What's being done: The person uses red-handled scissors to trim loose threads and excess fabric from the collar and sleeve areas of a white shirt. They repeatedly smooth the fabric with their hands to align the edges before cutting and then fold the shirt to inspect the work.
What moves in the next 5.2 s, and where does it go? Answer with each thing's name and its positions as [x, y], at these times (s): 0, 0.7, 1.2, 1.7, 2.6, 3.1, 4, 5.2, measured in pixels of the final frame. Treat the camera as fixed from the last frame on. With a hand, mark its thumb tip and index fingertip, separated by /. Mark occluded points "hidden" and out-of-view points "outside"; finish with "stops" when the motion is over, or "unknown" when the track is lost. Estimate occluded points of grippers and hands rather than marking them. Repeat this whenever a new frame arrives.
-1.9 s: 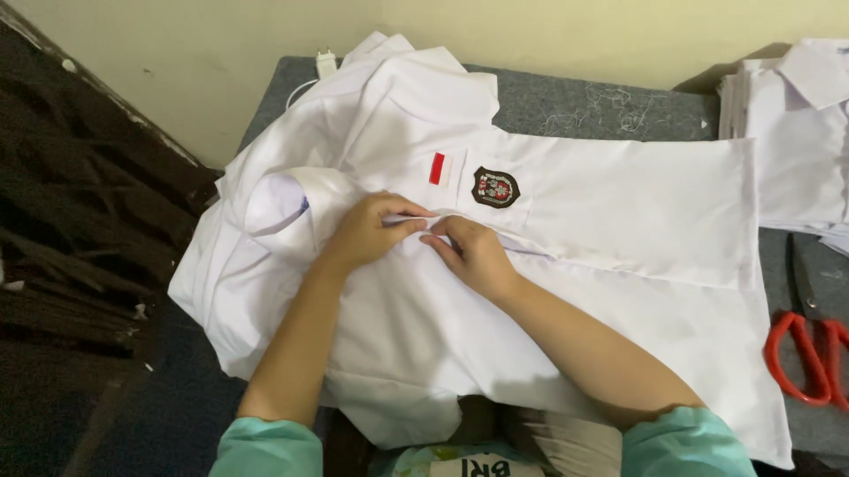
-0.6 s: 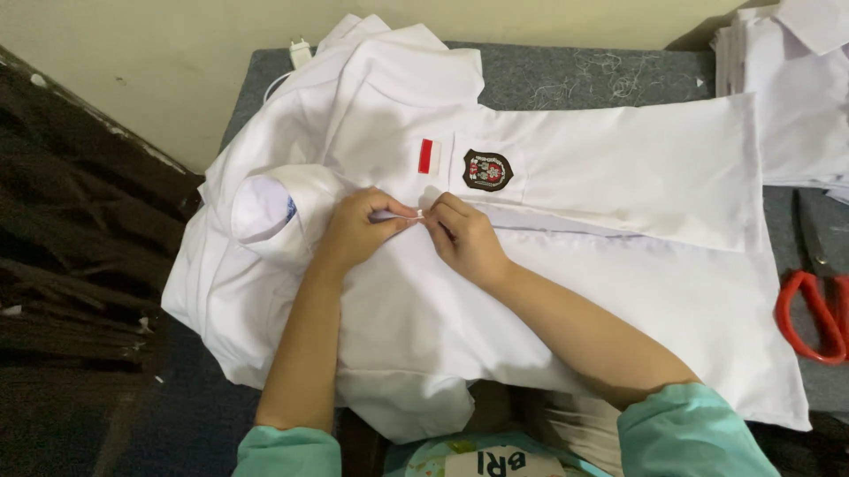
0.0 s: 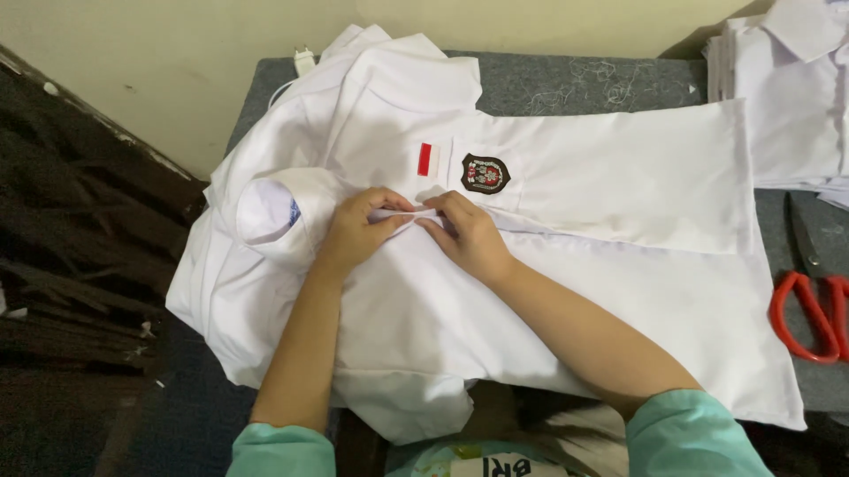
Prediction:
left hand: [410, 219]/[410, 207] [410, 213]/[411, 210] [413, 215]/[414, 206] [413, 223]/[414, 214] [415, 232]/[415, 224] [416, 227]/[417, 220] [417, 234]/[418, 225] [492, 218]/[496, 211]
right hand: [421, 221]/[428, 212] [421, 235]/[419, 230] [421, 234]/[419, 230] [424, 227]/[424, 225] [423, 223]/[432, 231] [425, 219]/[428, 226] [500, 240]/[507, 220] [502, 229]/[500, 224]

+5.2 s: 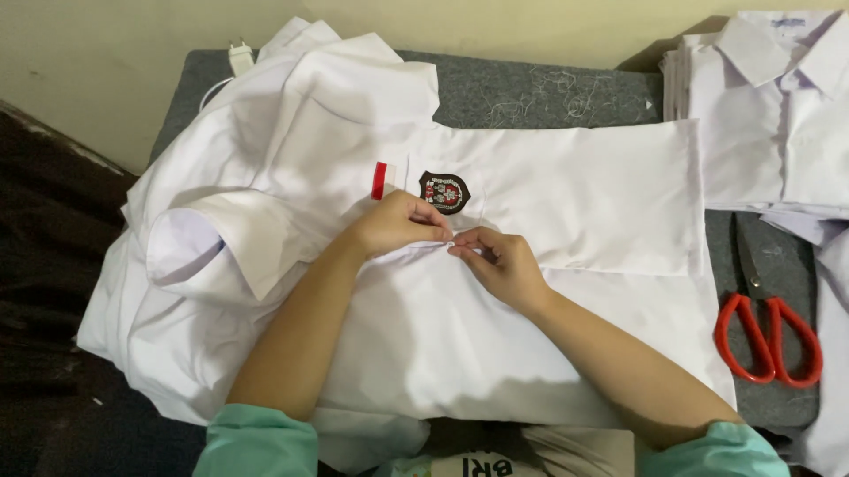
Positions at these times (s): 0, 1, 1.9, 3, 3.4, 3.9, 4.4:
left hand: [449, 240]/[452, 231] [446, 258]/[450, 242] [440, 254]/[439, 247] [510, 258]/[515, 251] [523, 244]/[527, 234] [520, 245]/[523, 234] [521, 254]/[523, 243]
right hand: [459, 252]/[456, 246] [457, 253]/[460, 249] [455, 248]/[460, 249] [520, 278]/[517, 260] [528, 276]/[523, 262] [530, 258]/[530, 249] [528, 256]/[531, 242]

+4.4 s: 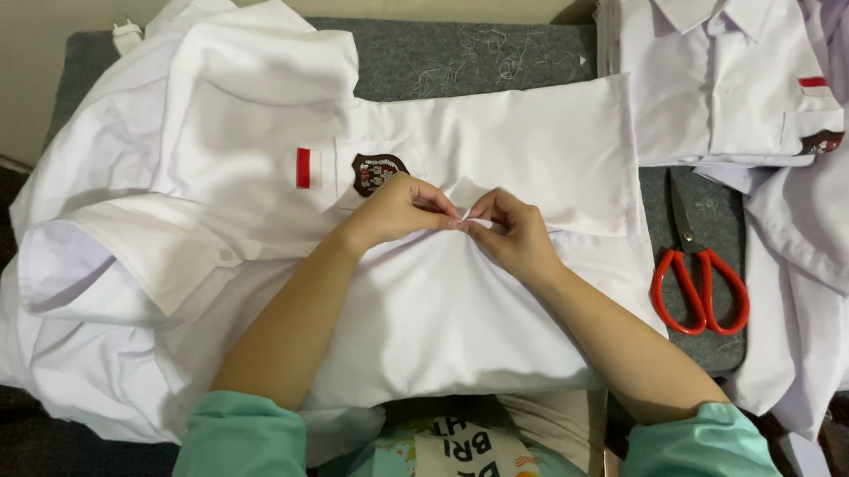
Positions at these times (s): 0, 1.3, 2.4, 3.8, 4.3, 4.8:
left hand: [457, 229]/[459, 218] [456, 240]/[457, 226] [523, 225]/[521, 218] [532, 213]/[531, 211] [533, 217]/[531, 213] [532, 235]/[530, 213]
right hand: [466, 231]/[467, 215] [485, 232]/[500, 206] [552, 248]/[547, 235] [543, 233]/[538, 228] stops

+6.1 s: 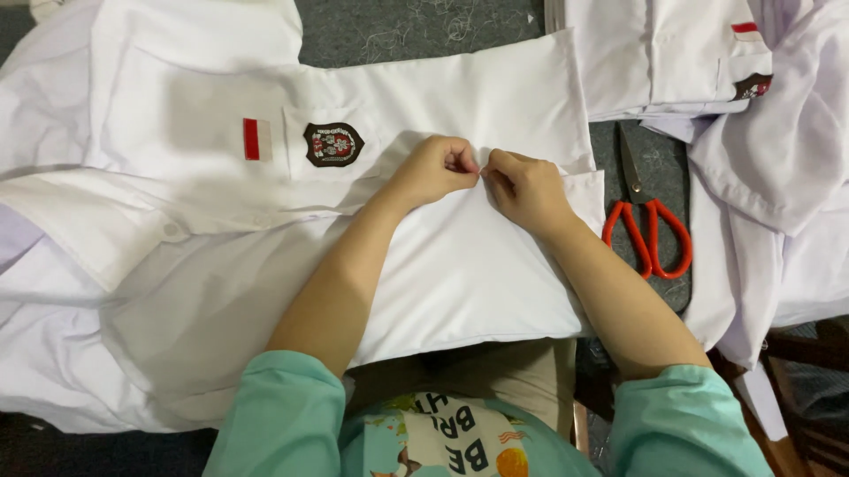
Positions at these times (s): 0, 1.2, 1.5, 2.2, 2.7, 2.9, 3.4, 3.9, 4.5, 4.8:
white shirt with badge and flag patch: [318, 219] [327, 217] [330, 218] [324, 238] [315, 232] [312, 235] [299, 238] stops
left hand: [481, 180]/[473, 171] [546, 164]/[541, 158] [568, 196]/[566, 176] [216, 289]/[166, 268] [124, 281]/[92, 311] [64, 293]/[79, 307] [289, 266]/[277, 227] [251, 259]/[239, 214] [381, 276]/[383, 232] [379, 276]/[378, 230]
right hand: [491, 176]/[493, 176] [580, 190]/[597, 184] [595, 189]/[621, 180] [649, 238]/[689, 223] [610, 303]/[639, 318] [624, 305]/[647, 313] [465, 261]/[464, 216] [426, 271]/[414, 227] [406, 235]/[404, 230] [410, 235]/[411, 228]

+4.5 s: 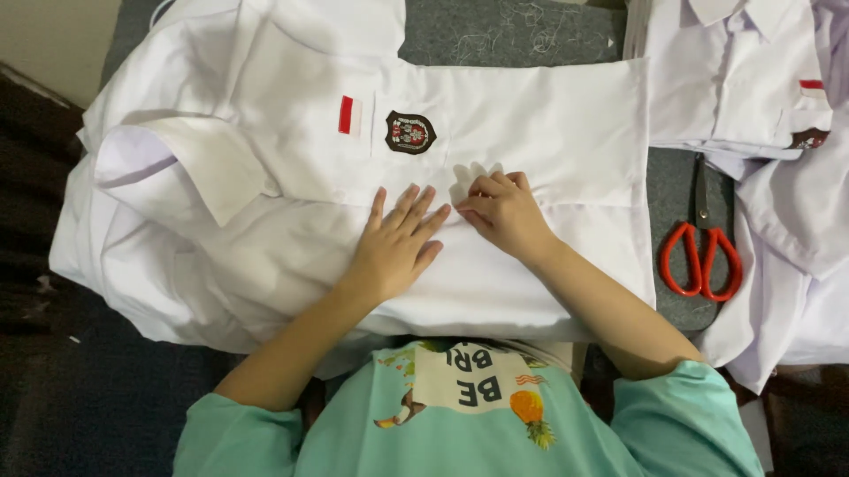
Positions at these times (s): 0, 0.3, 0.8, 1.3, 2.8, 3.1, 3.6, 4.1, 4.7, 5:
red-handled scissors: [700, 231] [700, 231] [700, 231] [700, 231] [619, 267] [527, 268] [515, 266] [511, 267] [695, 251] [708, 261]
left hand: [441, 248]/[449, 209] [440, 247]/[446, 206] [441, 246]/[450, 217] [448, 225]/[449, 212] [450, 205]/[449, 207] [454, 206]/[451, 204] [454, 205]/[450, 203] [454, 207]/[451, 206] [515, 219]/[513, 221] [651, 228]/[644, 230]
right hand: [465, 216]/[465, 211] [471, 216]/[473, 210] [478, 207]/[471, 197] [479, 197]/[474, 191] [622, 306]/[592, 290] [567, 266]/[509, 322] [553, 247]/[512, 319] [544, 249]/[520, 316] [661, 264]/[693, 278] [689, 274]/[713, 292]

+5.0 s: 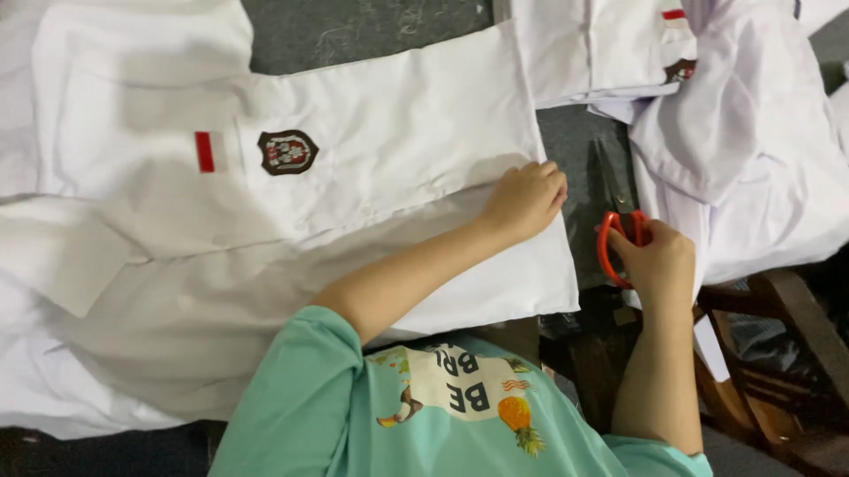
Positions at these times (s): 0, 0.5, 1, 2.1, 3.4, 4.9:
left hand: [561, 195]/[555, 199] [490, 167]/[512, 150] [382, 267]/[364, 211] [56, 277]/outside [96, 47]/[60, 44] [49, 71]/[13, 62]
right hand: [607, 231]/[634, 243] [604, 225]/[621, 215] [426, 233]/[430, 181] [530, 179]/[528, 176] [508, 34]/[516, 29] [496, 102]/[491, 94]

